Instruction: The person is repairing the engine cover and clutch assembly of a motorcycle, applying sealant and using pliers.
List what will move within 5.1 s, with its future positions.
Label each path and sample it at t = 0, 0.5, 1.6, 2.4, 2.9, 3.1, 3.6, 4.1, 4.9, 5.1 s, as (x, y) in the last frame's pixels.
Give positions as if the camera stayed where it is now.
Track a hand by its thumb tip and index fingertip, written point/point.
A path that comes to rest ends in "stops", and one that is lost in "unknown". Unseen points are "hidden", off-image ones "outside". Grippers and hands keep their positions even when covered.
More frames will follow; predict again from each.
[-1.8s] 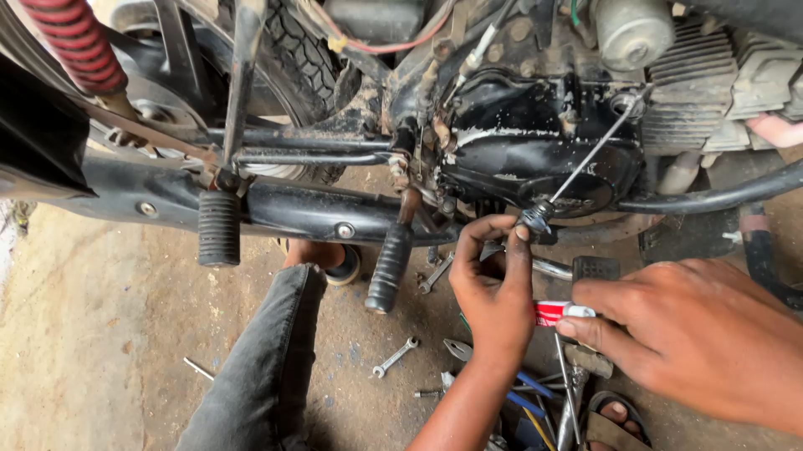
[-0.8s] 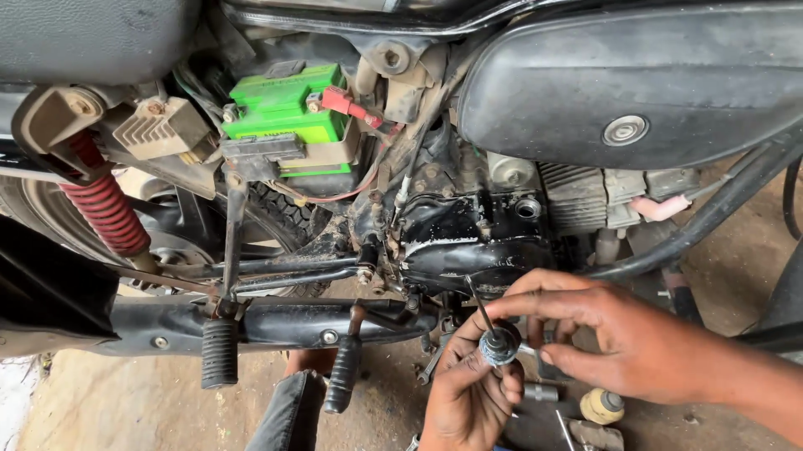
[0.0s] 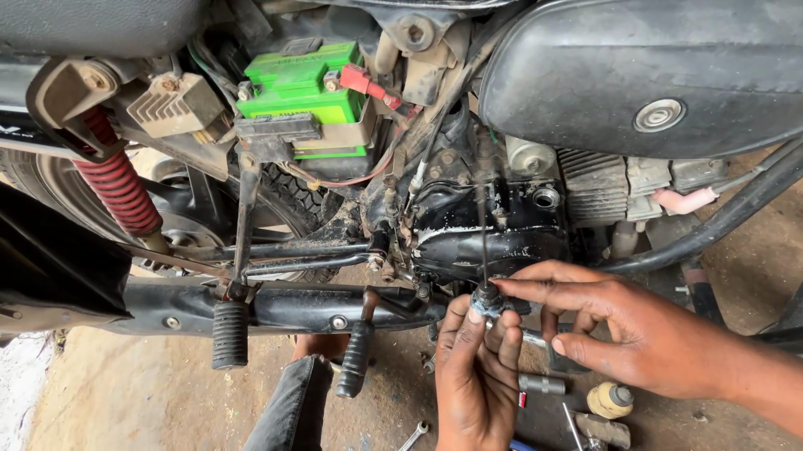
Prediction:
oil dipstick with black cap: (484, 257) (493, 244) (470, 224) (461, 230) (468, 249) (468, 242) (474, 239) (496, 247) (510, 244) (514, 246)
left hand: (473, 312)/(478, 301) (463, 314)/(465, 305) (462, 309)/(457, 302) (468, 308)/(449, 319) (461, 312)/(430, 305) (462, 306)/(437, 301) (462, 307)/(443, 304) (462, 308)/(457, 315) (468, 305)/(460, 305) (474, 306)/(466, 303)
right hand: (556, 346)/(502, 287) (551, 362)/(501, 304) (535, 383)/(495, 288) (521, 394)/(485, 287) (516, 391)/(480, 286) (520, 394)/(488, 288) (521, 394)/(483, 288) (535, 397)/(490, 294) (544, 350)/(513, 280) (534, 364)/(501, 278)

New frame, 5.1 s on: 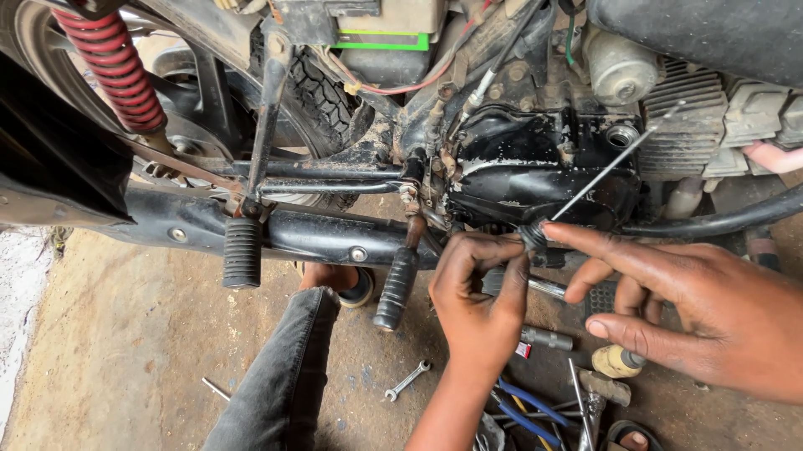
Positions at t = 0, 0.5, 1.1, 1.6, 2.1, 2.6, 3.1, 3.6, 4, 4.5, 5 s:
oil dipstick with black cap: (585, 189) (593, 196) (577, 179) (561, 179) (537, 168) (518, 173) (530, 172) (552, 188) (572, 195) (589, 212) (587, 219)
left hand: (522, 258)/(513, 252) (527, 259)/(523, 250) (519, 251)/(508, 246) (529, 260)/(514, 250) (520, 250)/(495, 241) (525, 256)/(505, 256) (509, 253)/(495, 250) (515, 257)/(507, 259) (523, 265)/(520, 259) (540, 273)/(543, 267) (538, 276)/(543, 267)
right hand: (586, 328)/(553, 229) (585, 337)/(551, 226) (611, 339)/(564, 227) (574, 356)/(548, 229) (576, 350)/(556, 223) (554, 354)/(546, 228) (575, 362)/(539, 249) (573, 344)/(552, 237) (605, 316)/(571, 245) (600, 317)/(564, 224) (629, 298)/(565, 228)

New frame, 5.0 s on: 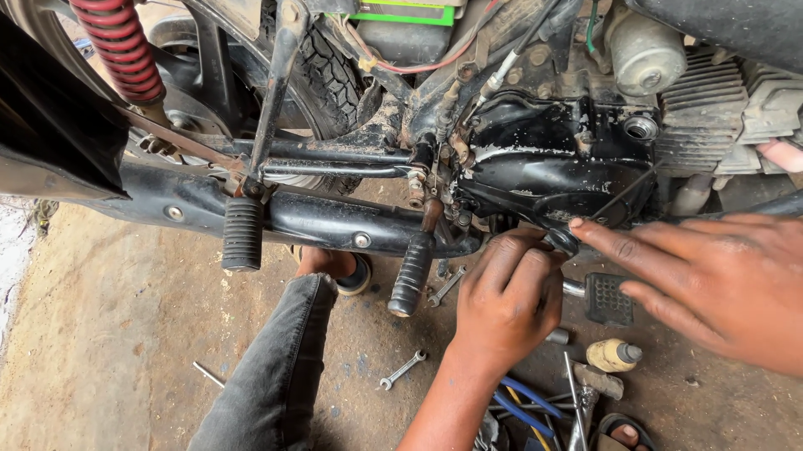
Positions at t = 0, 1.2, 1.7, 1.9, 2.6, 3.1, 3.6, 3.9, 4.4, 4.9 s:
oil dipstick with black cap: (601, 210) (601, 213) (616, 225) (628, 230) (582, 187) (574, 181) (550, 170) (534, 168) (543, 156) (619, 154)
grey-white cloth rag: (493, 432) (493, 432) (493, 432) (493, 432) (493, 432) (493, 432) (493, 432) (493, 432) (493, 432) (533, 393)
left hand: (548, 268)/(554, 258) (548, 268)/(556, 258) (557, 284)/(572, 262) (564, 286)/(575, 274) (534, 251)/(523, 248) (531, 251)/(521, 247) (526, 246)/(510, 242) (527, 246)/(509, 242) (526, 239)/(510, 236) (565, 238)/(543, 229)
right hand: (636, 293)/(574, 221) (633, 301)/(584, 232) (632, 301)/(578, 236) (641, 298)/(580, 239) (620, 307)/(571, 224) (597, 324)/(553, 234) (597, 335)/(548, 230) (578, 327)/(551, 221) (618, 374)/(573, 341) (518, 382)/(509, 372)

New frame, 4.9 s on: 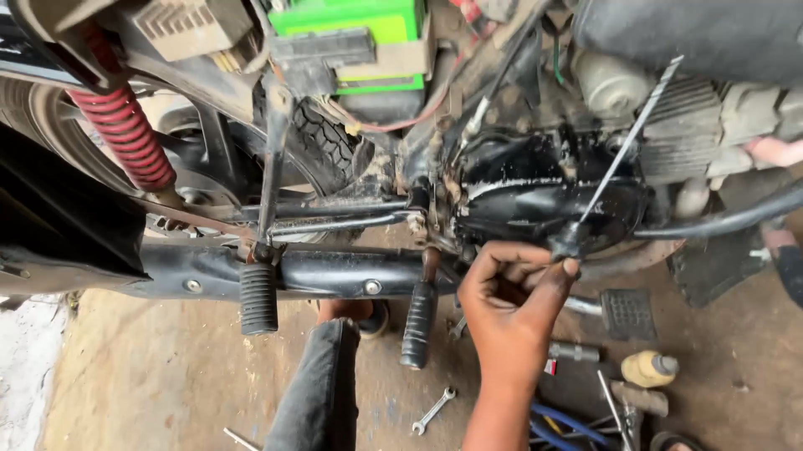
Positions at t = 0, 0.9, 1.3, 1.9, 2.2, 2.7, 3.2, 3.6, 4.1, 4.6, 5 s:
oil dipstick with black cap: (605, 182) (639, 192) (589, 189) (648, 222) (659, 242) (670, 266) (681, 289) hidden hidden hidden (728, 191)
grey-white cloth rag: (558, 423) (634, 321) (645, 379) (692, 336) (647, 351) (687, 348) hidden hidden hidden hidden hidden
left hand: (567, 266)/(544, 259) (581, 291)/(569, 268) (561, 281)/(540, 271) (577, 298)/(578, 282) (584, 311)/(587, 289) (617, 349)/(632, 322) (592, 321)/(599, 297) (553, 291)/(561, 283) (592, 311)/(599, 289) (619, 339)/(596, 322) (562, 292)/(543, 294)
right hand: (552, 404)/(542, 395) (675, 360)/(607, 279) (646, 361)/(603, 306) (716, 346)/(660, 270) (678, 371)/(612, 291) (727, 365)/(641, 270) (706, 404)/(652, 341) (626, 345)/(616, 336) (634, 313)/(594, 293) (664, 342)/(656, 316) (763, 180)/(744, 163)

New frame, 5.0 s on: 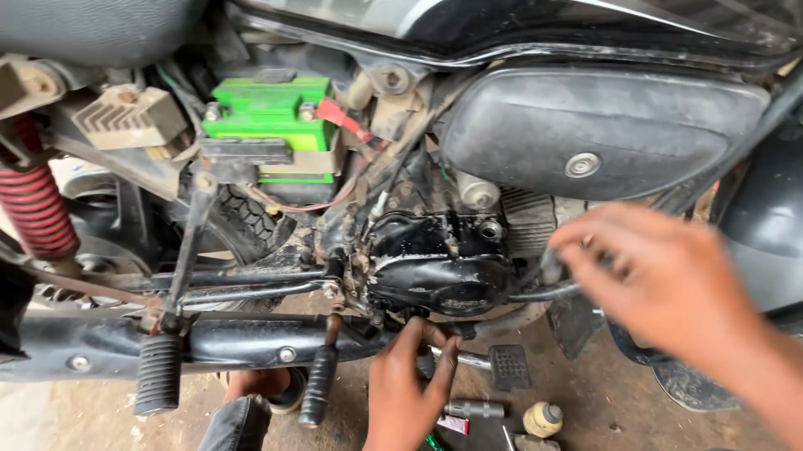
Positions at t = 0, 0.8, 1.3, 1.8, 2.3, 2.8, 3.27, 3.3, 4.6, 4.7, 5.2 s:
oil dipstick with black cap: (551, 266) (521, 210) (497, 220) (499, 223) (502, 222) (497, 229) stops
left hand: (454, 344)/(439, 346) (467, 379)/(459, 374) stops
right hand: (569, 259)/(558, 247) (540, 217)/(530, 205) (518, 225)/(510, 214) (531, 223)/(527, 224) (530, 220)/(532, 223) (509, 222)/(516, 219) (495, 228)/(491, 218) (495, 230)/(491, 220) (500, 222)/(502, 220) (496, 222)/(501, 222) (492, 226)/(507, 221)

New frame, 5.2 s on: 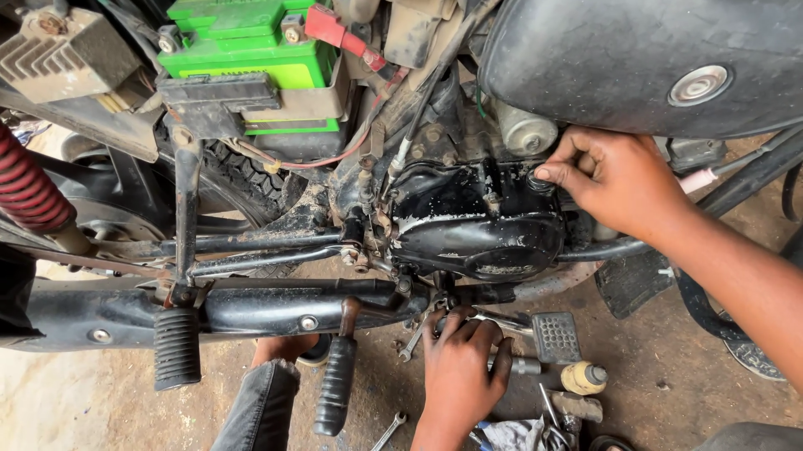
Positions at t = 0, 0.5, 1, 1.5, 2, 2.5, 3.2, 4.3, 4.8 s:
right hand: (538, 178)/(557, 171) (541, 180)/(536, 170) (549, 166)/(537, 170) (541, 178)/(541, 168) (537, 171)/(542, 166) (548, 176)/(549, 170) (539, 174)/(556, 168) (533, 185)/(532, 173) (551, 169)/(539, 168)

